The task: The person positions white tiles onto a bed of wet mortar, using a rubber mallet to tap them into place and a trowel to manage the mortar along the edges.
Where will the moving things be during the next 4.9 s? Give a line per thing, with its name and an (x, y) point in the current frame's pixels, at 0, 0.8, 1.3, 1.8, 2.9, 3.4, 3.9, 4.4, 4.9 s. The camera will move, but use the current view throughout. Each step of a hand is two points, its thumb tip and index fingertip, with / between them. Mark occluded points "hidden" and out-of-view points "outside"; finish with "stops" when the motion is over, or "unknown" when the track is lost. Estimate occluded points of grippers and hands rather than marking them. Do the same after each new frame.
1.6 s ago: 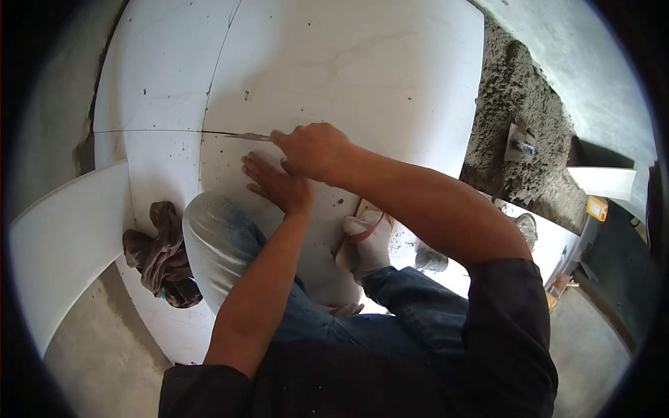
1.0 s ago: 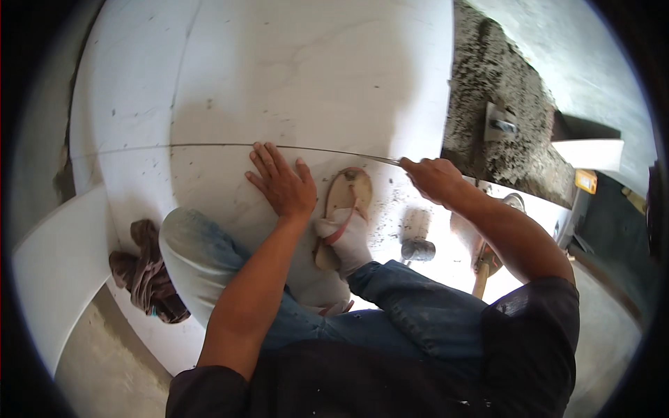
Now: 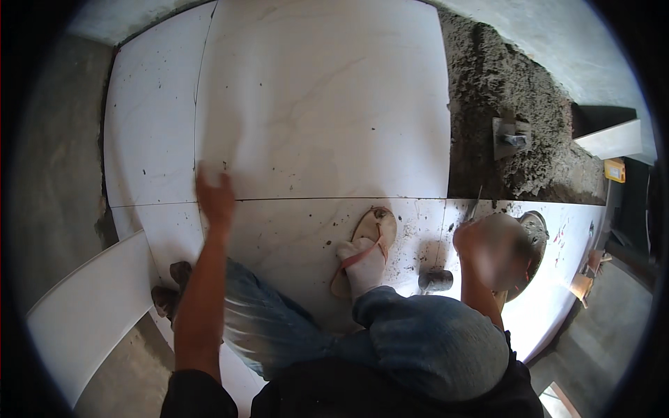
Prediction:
metal putty knife: (476, 208) (461, 216) stops
rubber mallet with wooden handle: (435, 282) (439, 277) (441, 273) (428, 276) (461, 46) (376, 68) (355, 50) (330, 52) (316, 42)
left hand: (223, 171)/(201, 160) (197, 182)/(167, 182) (434, 272)/(439, 256) (260, 234)/(256, 218) (454, 235)/(454, 227) (310, 102)/(285, 87) (315, 107)/(289, 91) unknown
right hand: (467, 223)/(480, 219) (428, 254)/(441, 241) (428, 272)/(432, 266) (457, 304)/(455, 306) (456, 84)/(444, 86) (405, 89)/(404, 108) (387, 71)/(397, 94) (362, 66)/(372, 86) (347, 55)/(359, 70)

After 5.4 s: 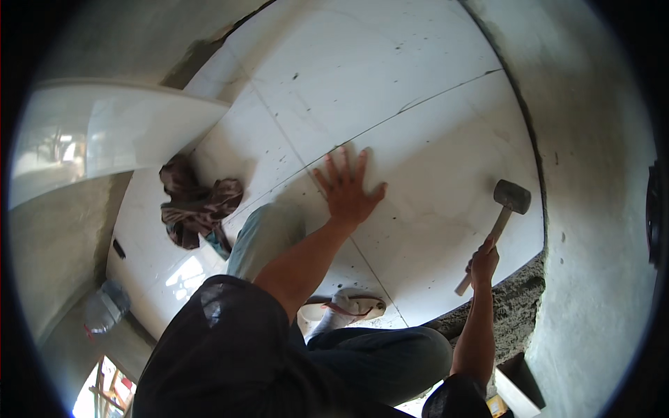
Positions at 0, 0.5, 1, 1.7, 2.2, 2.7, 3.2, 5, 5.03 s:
rubber mallet with wooden handle: (502, 220) (492, 227) (487, 224) (470, 238) (486, 242) (472, 263) (475, 278) (473, 279) (479, 276)
left hand: (384, 189)/(366, 154) (360, 187)/(339, 153) (349, 188)/(330, 156) (367, 181)/(363, 139) (361, 172)/(364, 139) (366, 187)/(366, 157) (389, 259)/(410, 236) (425, 240)/(446, 219) (423, 239)/(444, 218)
right hand: (491, 236)/(480, 249) (484, 245)/(475, 259) (479, 242)/(468, 256) (455, 257)/(448, 269) (482, 262)/(471, 267) (469, 278)/(456, 285) (465, 287)/(455, 285) (460, 293)/(450, 298) (465, 294)/(454, 297)

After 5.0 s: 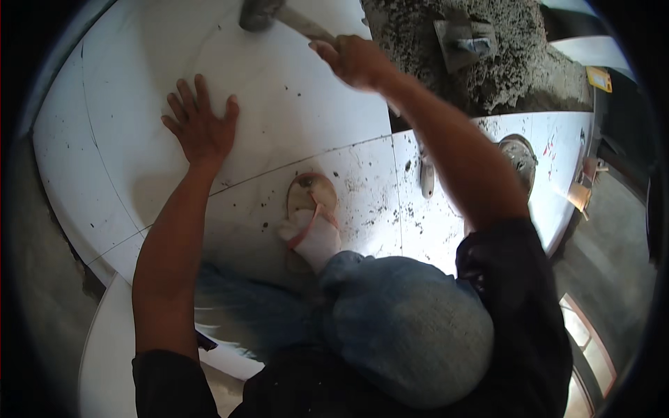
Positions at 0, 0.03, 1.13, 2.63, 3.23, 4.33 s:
rubber mallet with wooden handle: (293, 21) (283, 13) (396, 32) (311, 81) (293, 77) (286, 68)
left hand: (231, 98)/(196, 74) (229, 99)/(194, 76) (217, 139)/(177, 134) (212, 153)/(173, 142) (223, 154)/(191, 128) (224, 154)/(195, 126)
right hand: (310, 45)/(338, 60) (309, 37)/(336, 53) (367, 72)/(368, 80) (319, 122)/(334, 126) (319, 108)/(332, 109) (322, 92)/(333, 94)

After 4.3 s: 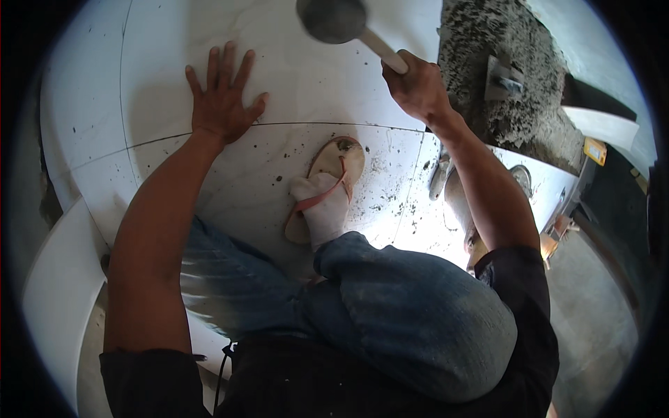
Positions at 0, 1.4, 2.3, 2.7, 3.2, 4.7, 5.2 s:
rubber mallet with wooden handle: (364, 36) (378, 38) outside outside outside outside outside
left hand: (262, 90)/(250, 47) (277, 102)/(250, 68) (182, 15)/(144, 16) unknown
right hand: (388, 71)/(394, 76) (378, 76)/(385, 80) (360, 8)/(374, 22) outside/(374, 6) (404, 17)/(406, 40) outside/(393, 10) outside/(388, 6)

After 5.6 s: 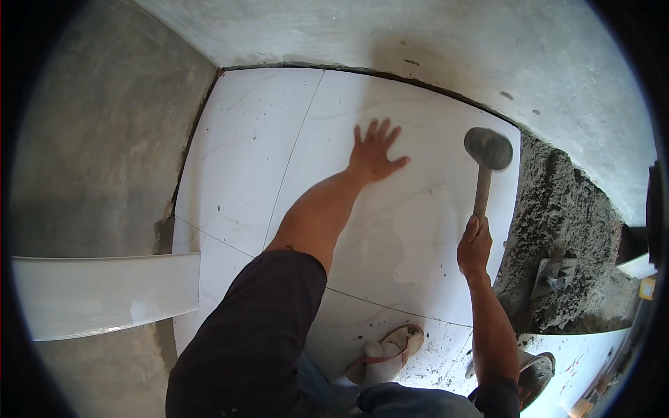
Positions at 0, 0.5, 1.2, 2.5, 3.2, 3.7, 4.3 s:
rubber mallet with wooden handle: (485, 176) (456, 193) (471, 218) (462, 257) (456, 267) (476, 248) (464, 256)
right hand: (467, 221)/(468, 230) (458, 228)/(461, 238) (475, 258)/(482, 263) (456, 298)/(462, 306) (464, 300)/(470, 304) (477, 288)/(480, 298) (471, 286)/(475, 295)

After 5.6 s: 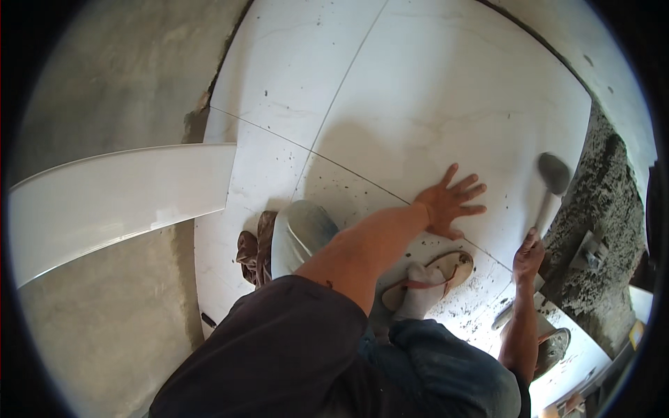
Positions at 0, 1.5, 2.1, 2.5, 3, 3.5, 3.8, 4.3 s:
metal putty knife: (508, 312) (508, 312) (508, 312) (508, 312) (508, 312) (508, 312) (578, 249) (602, 127)
rubber mallet with wooden handle: (548, 201) (551, 244) (555, 279) (544, 343) (542, 329) stops
mortar bucket: (544, 350) (544, 350) (544, 360) (539, 377) stops
left hand: (461, 237)/(484, 208) (486, 243)/(468, 210) (489, 247)/(510, 205) (488, 165)/(488, 130) (515, 304)/(530, 271) (451, 208)/(452, 179) (450, 246)/(467, 221) (446, 261)/(460, 236)
right hand: (536, 228)/(527, 234) (521, 265)/(516, 269) (525, 293)/(519, 299) (522, 344)/(516, 350) (517, 334)/(508, 343) (501, 309)/(515, 313) (558, 263)/(563, 254) (586, 136)/(579, 135)

